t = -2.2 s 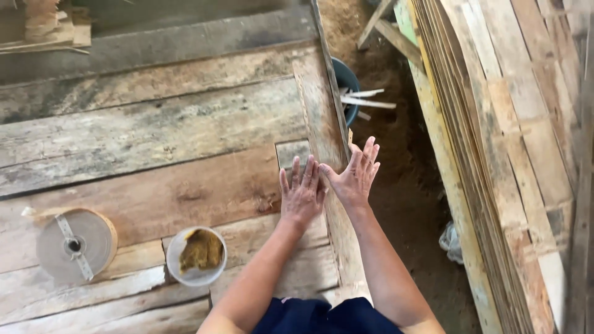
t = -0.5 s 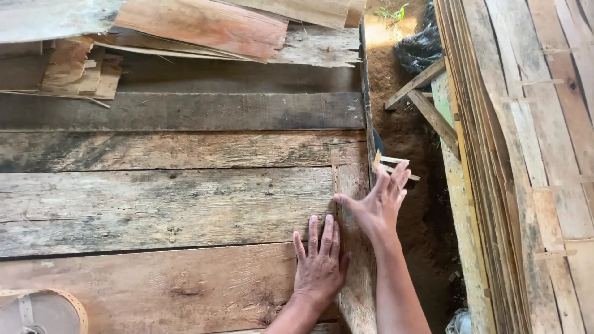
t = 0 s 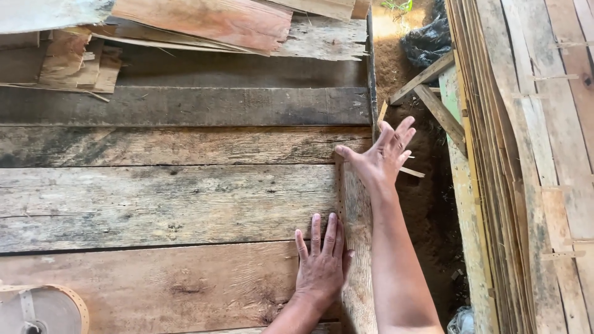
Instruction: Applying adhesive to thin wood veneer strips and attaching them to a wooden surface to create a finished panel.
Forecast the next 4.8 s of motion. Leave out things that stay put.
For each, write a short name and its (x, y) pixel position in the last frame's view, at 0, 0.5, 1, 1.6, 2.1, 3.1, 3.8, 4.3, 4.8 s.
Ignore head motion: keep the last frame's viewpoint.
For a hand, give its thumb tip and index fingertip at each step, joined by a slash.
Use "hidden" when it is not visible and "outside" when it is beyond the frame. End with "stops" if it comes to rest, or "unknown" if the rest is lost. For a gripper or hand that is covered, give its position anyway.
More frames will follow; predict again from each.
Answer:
short scrap of brown tape: (382, 112) (377, 172) (391, 214) (397, 279) outside outside outside outside outside
left hand: (353, 254)/(340, 221) (345, 250)/(336, 220) (349, 245)/(353, 222) (346, 298)/(361, 274) (357, 333)/(357, 300) (392, 333)/(395, 301) outside outside outside
right hand: (333, 151)/(379, 125) (339, 216)/(378, 184) (353, 256)/(391, 223) (351, 320)/(394, 285) outside outside outside outside outside

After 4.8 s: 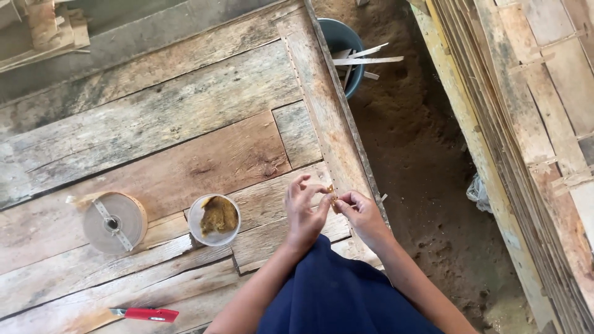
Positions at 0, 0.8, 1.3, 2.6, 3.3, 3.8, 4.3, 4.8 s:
short scrap of brown tape: (330, 192) (339, 141) (337, 139) (328, 163) hidden hidden hidden hidden
left hand: (333, 195)/(328, 194) (320, 158)/(325, 137) (319, 158)/(324, 135) (315, 177)/(325, 150) (313, 158)/(307, 135) (309, 157)/(304, 132) (302, 154)/(299, 130) (307, 170)/(304, 151)
right hand: (336, 203)/(333, 204) (338, 151)/(343, 149) (326, 153)/(345, 132) (325, 164)/(327, 172) (326, 124)/(330, 100) (307, 104)/(306, 81) (327, 89)/(320, 71) (339, 193)/(335, 178)

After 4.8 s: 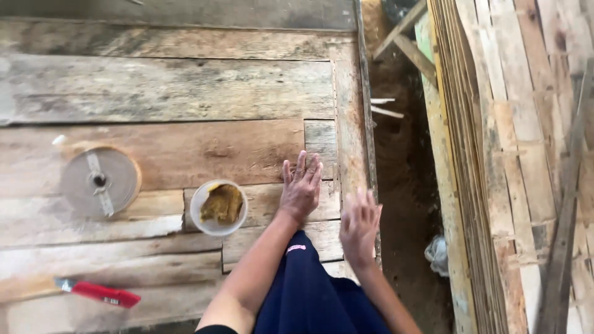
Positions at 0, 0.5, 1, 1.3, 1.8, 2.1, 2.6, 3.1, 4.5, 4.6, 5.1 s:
roll of brown perforated tape: (100, 181) (100, 181) (100, 181) (108, 173) (79, 252) (97, 286) (163, 330) (147, 329) outside outside outside
long strip of perforated tape: hidden hidden hidden hidden hidden hidden hidden (250, 238) (280, 299) (288, 302) outside
left hand: (318, 180)/(322, 162) (271, 293)/(278, 278) (120, 231)/(98, 215) (132, 210)/(103, 179) (11, 276)/(84, 226) (6, 304)/(78, 275) outside/(173, 314) outside/(160, 331) outside/(181, 330) outside/(176, 328) outside
right hand: (344, 210)/(345, 195) (312, 279)/(311, 264) (198, 272)/(186, 258) (130, 223)/(120, 211) (130, 209)/(121, 214) (137, 245)/(137, 259) (167, 328)/(178, 301) (264, 240)/(261, 229) (282, 261)/(229, 244) (269, 249)/(256, 254) (214, 323)/(200, 296)

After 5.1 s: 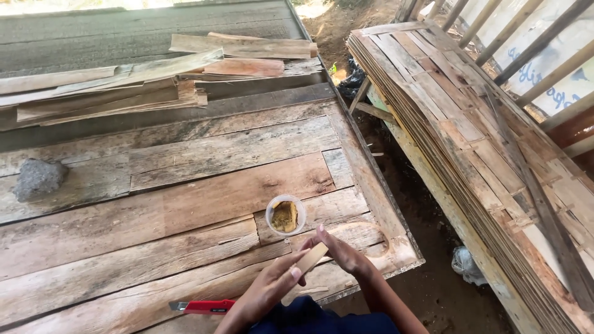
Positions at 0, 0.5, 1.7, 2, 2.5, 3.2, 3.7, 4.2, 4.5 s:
roll of brown perforated tape: (308, 261) (291, 264) (295, 271) (286, 272) (271, 267) (278, 286) (267, 277) (218, 215) (215, 215)
long strip of perforated tape: (371, 228) (364, 228) (343, 252) (337, 211) (361, 223) (387, 237) (381, 236) (366, 228) (361, 221)
left hand: (297, 271)/(310, 258) (272, 264)/(293, 249) (290, 269)/(306, 269) (285, 269)/(299, 268) (268, 269)/(282, 256) (284, 284)/(282, 276) (274, 267)/(280, 266) (244, 224)/(228, 206) (246, 228)/(230, 208)
right hand: (324, 227)/(303, 252) (319, 239)/(294, 245) (324, 220)/(316, 224) (314, 241)/(313, 256) (366, 223)/(379, 200) (300, 286)/(296, 280) (276, 279)/(280, 280) (297, 227)/(288, 228) (292, 228)/(285, 225)

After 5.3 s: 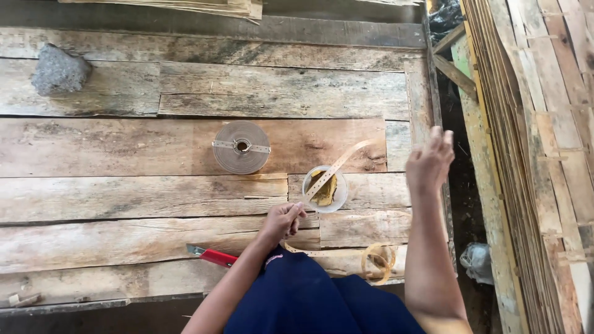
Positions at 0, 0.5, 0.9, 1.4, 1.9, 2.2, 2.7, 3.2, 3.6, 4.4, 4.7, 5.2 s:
long strip of perforated tape: (311, 252) (324, 176) (317, 231) (334, 202) (426, 249) (411, 190) (395, 173) (388, 170) (389, 168) (384, 175) stops
left hand: (300, 204)/(304, 216) (307, 205)/(312, 216) (327, 247)/(328, 271) (337, 230)/(347, 225) (391, 188)/(405, 190) (398, 145)/(399, 146) (381, 132)/(379, 130) (377, 130)/(375, 128) (377, 127)/(377, 123) (379, 141)/(378, 128) (381, 152)/(378, 130) (384, 152)/(380, 135)
right hand: (416, 152)/(435, 131) (322, 219)/(308, 194) (321, 213)/(310, 190) (360, 193)/(343, 181) (426, 195)/(425, 183) (424, 207)/(419, 194) (406, 193)/(402, 192) (395, 188)/(394, 188) (393, 184)/(391, 187) (387, 186)/(385, 192) stops

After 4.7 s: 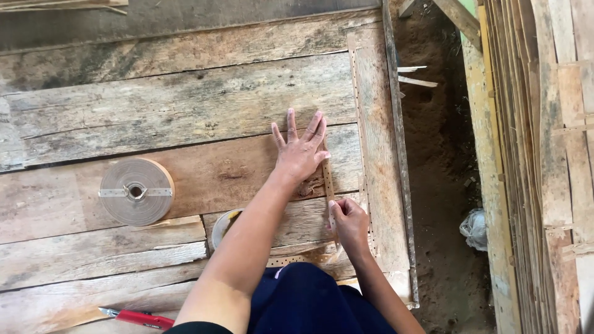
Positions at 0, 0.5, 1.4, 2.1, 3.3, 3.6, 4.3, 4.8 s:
long strip of perforated tape: (329, 188) (330, 186) (335, 186) (337, 190) (354, 207) stops
left hand: (327, 154)/(325, 123) (329, 158)/(326, 132) (337, 174)/(335, 145) (339, 188)/(332, 146) (341, 174)/(336, 130) (379, 151)/(378, 124) (367, 85)/(343, 59) (369, 56)/(352, 25)
right hand: (330, 203)/(329, 209) (330, 200)/(330, 206) (334, 193)/(334, 200) (333, 200)/(336, 208) (350, 204)/(356, 207) (341, 222)/(349, 215) (347, 224)/(351, 217) (346, 223)/(351, 215)

